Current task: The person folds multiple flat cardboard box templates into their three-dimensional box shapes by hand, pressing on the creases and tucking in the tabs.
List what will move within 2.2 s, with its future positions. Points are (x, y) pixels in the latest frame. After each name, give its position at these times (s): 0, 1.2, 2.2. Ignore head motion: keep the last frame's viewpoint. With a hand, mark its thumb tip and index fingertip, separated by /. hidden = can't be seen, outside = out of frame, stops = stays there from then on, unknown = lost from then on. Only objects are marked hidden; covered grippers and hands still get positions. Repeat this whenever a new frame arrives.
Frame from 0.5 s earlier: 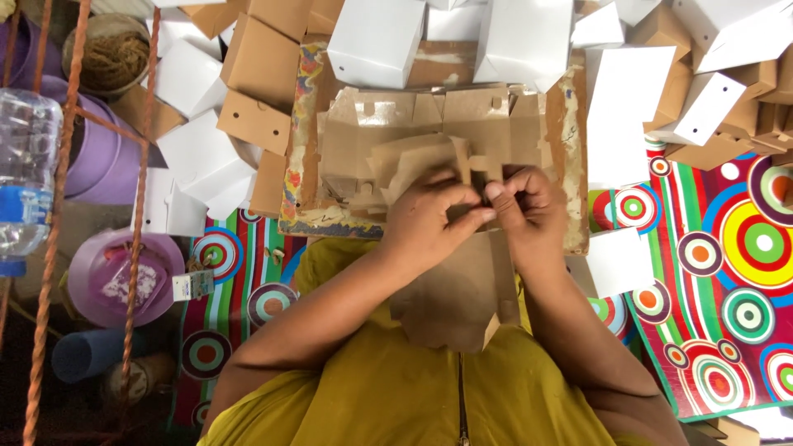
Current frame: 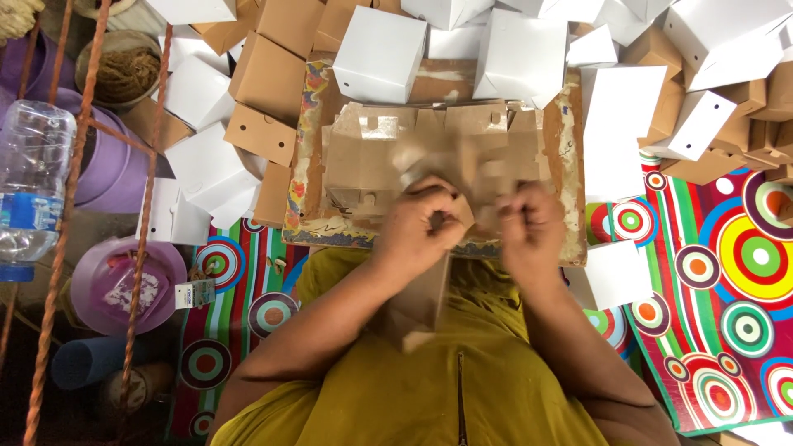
brown cardboard box template: (434, 229) (444, 163) (443, 171)
left hand: (457, 223)/(448, 223) (360, 139)/(337, 102) (433, 199)/(417, 147)
right hand: (500, 200)/(504, 216) (498, 243)/(493, 261) (461, 207)/(471, 155)

